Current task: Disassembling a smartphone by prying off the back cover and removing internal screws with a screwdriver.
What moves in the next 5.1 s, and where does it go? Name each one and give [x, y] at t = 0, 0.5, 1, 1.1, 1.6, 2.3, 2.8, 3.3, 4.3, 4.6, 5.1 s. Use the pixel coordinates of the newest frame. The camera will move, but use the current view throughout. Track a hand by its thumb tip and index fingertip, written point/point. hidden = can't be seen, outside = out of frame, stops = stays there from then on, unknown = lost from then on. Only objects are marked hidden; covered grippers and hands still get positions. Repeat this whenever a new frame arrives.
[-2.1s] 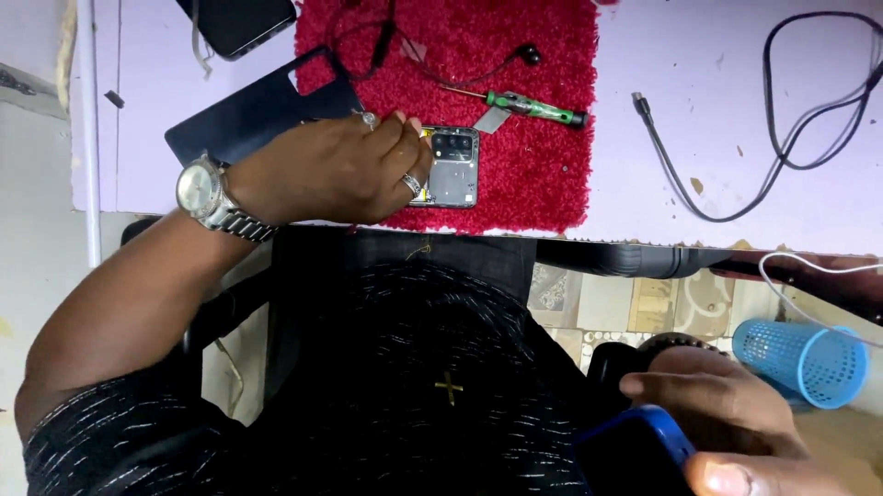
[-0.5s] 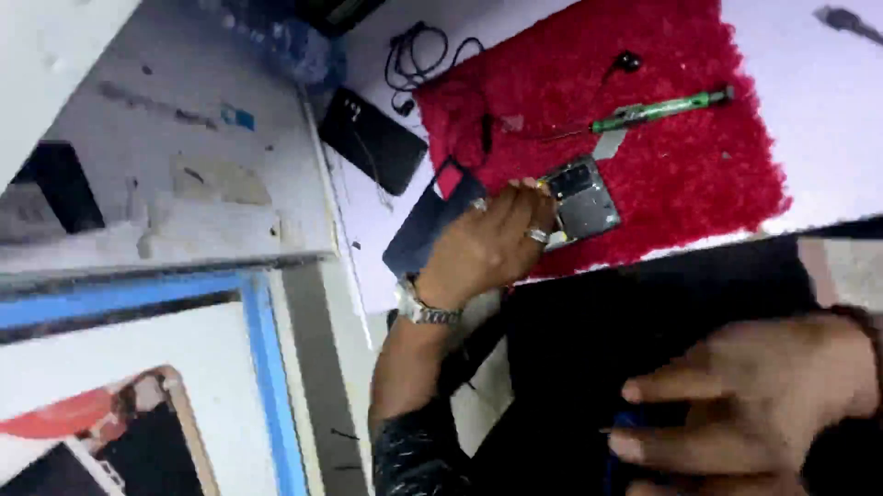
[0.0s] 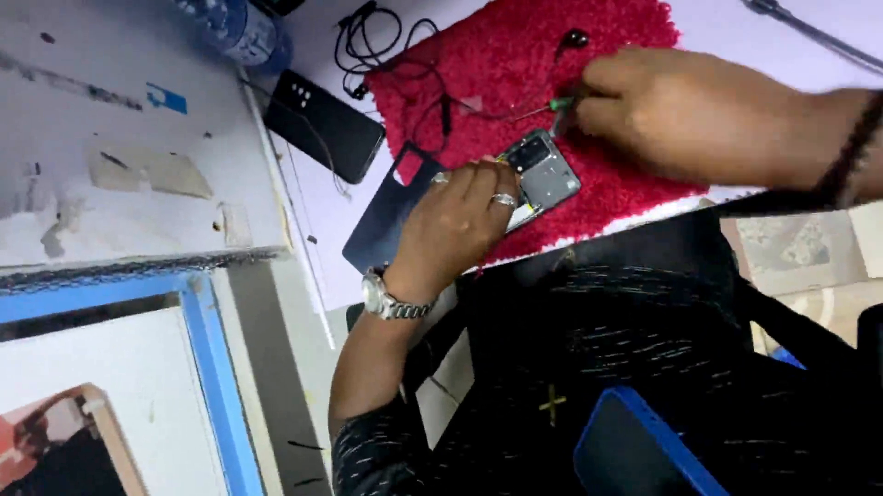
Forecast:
opened smartphone with exposed battery: [510, 196] [502, 200] [462, 191] [473, 199] [496, 236] [499, 239] stops
thin grey pry tool: [563, 123] [564, 118] [565, 112] [569, 126] [543, 135] [532, 131] [530, 133] [536, 133] [546, 134] [552, 131] [556, 130]
green screwdriver: [563, 103] [584, 74] [648, 32] stops
small black camera lens cover: [528, 153] [528, 153] [436, 146] [451, 151] [496, 181] [500, 183] [502, 185] [499, 188] stops
left hand: [492, 168]/[502, 171] [550, 222]/[487, 137] [495, 171]/[464, 131] [505, 175]/[473, 133] [536, 212]/[510, 147] [539, 214]/[505, 153] [542, 217]/[516, 150] [541, 217]/[508, 153] [541, 218]/[514, 156] stops
right hand: [608, 127]/[569, 115] [594, 123]/[583, 122] [556, 108]/[561, 138] [552, 127]/[563, 160] [542, 141]/[541, 147] [534, 143]/[537, 156] [529, 145]/[539, 156] [530, 153]/[534, 156] [538, 137]/[529, 149] [522, 136]/[519, 149] [527, 131]/[517, 147]

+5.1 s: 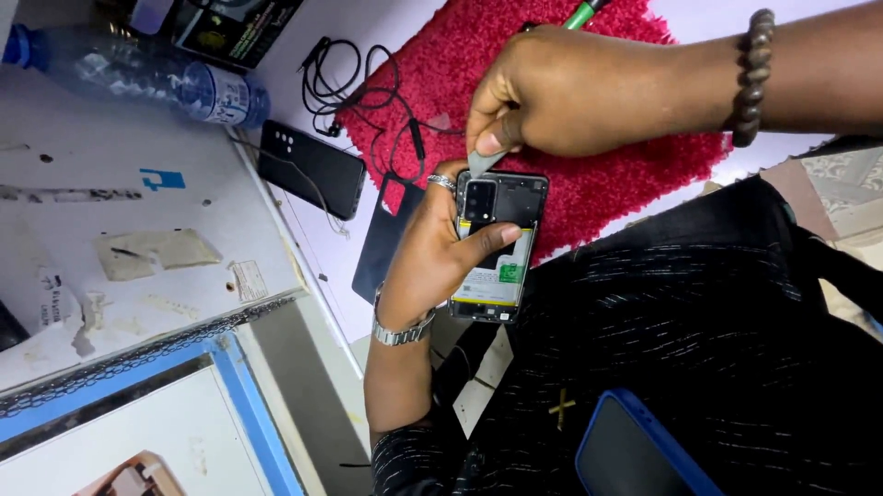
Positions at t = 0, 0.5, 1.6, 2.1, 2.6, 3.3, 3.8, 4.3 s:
opened smartphone with exposed battery: [498, 248] [492, 245] [462, 218] [512, 153] [512, 153] [488, 195] [495, 193] [511, 175]
thin grey pry tool: [483, 161] [476, 158] [522, 71] stops
smartphone in blue case: [643, 456] [643, 456] [643, 456] [749, 416] outside outside outside outside
small black camera lens cover: [479, 200] [472, 199] [475, 159] [467, 167] stops
left hand: [518, 228]/[483, 171] [513, 228]/[476, 168] [509, 206]/[471, 143] [736, 492]/[811, 478] [555, 256]/[611, 235] [463, 266]/[425, 199] [504, 268]/[429, 182] [543, 221]/[438, 163]
right hand: [483, 146]/[478, 162] [475, 141]/[476, 159] [607, 347]/[620, 333] [700, 358]/[669, 311] [722, 172]/[641, 212] [644, 124]/outside [714, 35]/outside outside

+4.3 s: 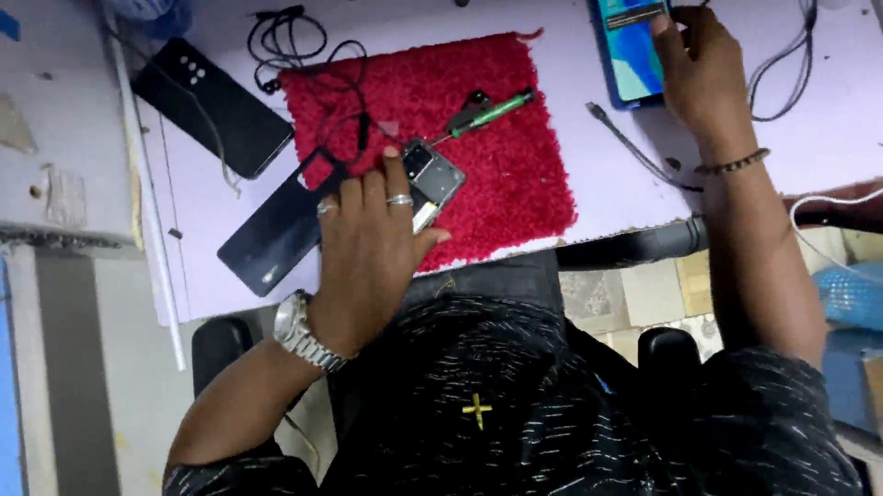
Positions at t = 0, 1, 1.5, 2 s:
opened smartphone with exposed battery: [403, 204] [425, 198] [427, 197] [423, 205]
smartphone in blue case: [635, 34] [600, 45] stops
small black camera lens cover: [417, 160] hidden hidden [537, 137]
left hand: [453, 230]/[389, 147] [442, 236]/[390, 158] [443, 240]/[392, 158] [450, 236]/[404, 162]
right hand: [661, 19]/[670, 20] [426, 187]/[433, 145] [437, 182]/[444, 156] [536, 150]/[550, 133]

